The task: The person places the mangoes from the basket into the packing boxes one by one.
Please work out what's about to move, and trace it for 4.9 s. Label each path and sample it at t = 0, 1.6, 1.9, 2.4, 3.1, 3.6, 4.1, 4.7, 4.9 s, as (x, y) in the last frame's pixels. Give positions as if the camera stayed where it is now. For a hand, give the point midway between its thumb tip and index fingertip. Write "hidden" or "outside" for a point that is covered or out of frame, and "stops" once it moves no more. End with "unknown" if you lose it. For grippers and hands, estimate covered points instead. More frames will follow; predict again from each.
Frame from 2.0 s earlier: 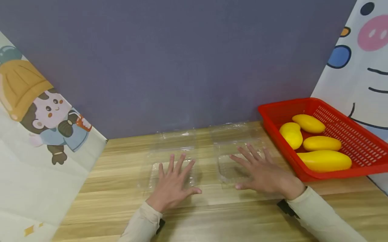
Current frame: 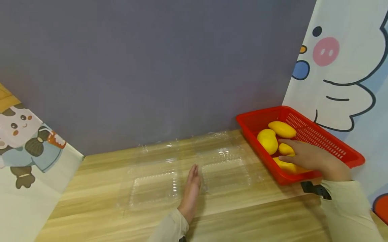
large yellow mango: (291, 165) (284, 162) (283, 161) (283, 159) (281, 148) (276, 145) (272, 144) stops
right hand: (280, 151) (295, 164) (294, 164) (295, 162) (291, 154) (288, 149) (284, 148) stops

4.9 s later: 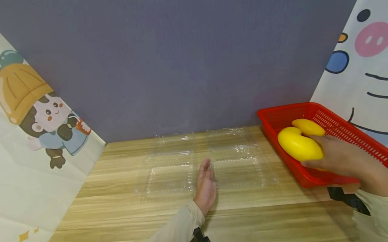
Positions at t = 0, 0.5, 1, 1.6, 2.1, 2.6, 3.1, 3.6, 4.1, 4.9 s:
large yellow mango: (301, 146) (285, 144) (260, 149) (237, 159) (231, 164) (227, 165) (225, 166) (225, 167) (227, 169) (228, 170)
right hand: (310, 152) (291, 149) (265, 153) (243, 162) (236, 167) (232, 168) (230, 170) (230, 171) (230, 167) (233, 169)

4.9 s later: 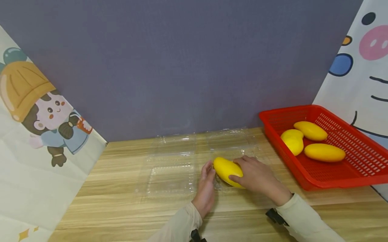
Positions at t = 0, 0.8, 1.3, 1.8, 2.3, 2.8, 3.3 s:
right hand: (234, 171) (234, 171) (234, 171) (234, 170) (258, 152) (280, 143) (285, 136)

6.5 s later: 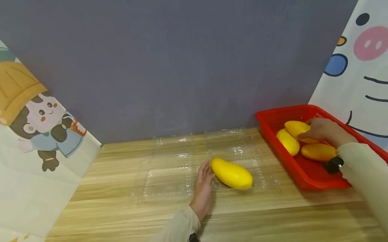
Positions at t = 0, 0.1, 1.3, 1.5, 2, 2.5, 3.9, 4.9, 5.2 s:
small yellow mango: hidden (299, 131) (267, 136) (256, 144) (247, 156) (245, 159) (242, 161) (243, 166) (245, 166)

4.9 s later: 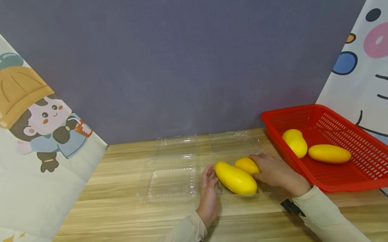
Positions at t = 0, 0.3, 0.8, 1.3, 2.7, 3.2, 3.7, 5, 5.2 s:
left hand: (216, 173) (217, 173) (217, 174) (215, 172) (214, 146) (212, 146) (210, 136) (203, 132) (204, 136)
right hand: (253, 168) (253, 167) (253, 168) (246, 169) (252, 135) (256, 129) (257, 122) (269, 118) (271, 122)

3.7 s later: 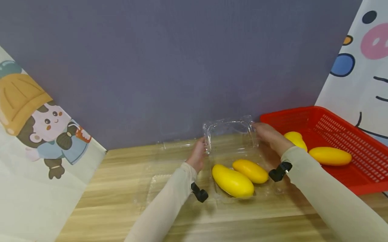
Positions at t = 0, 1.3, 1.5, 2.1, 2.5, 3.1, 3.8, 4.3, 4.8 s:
clear plastic clamshell box: (238, 162) (238, 162) (238, 164) (240, 171) (239, 170) (236, 165) stops
left hand: (209, 140) (202, 136) (202, 140) (210, 162) (214, 171) (211, 171) (214, 182) (217, 185) (218, 185)
right hand: (256, 125) (267, 121) (270, 125) (273, 153) (272, 164) (269, 165) (274, 167) (269, 175) (270, 178)

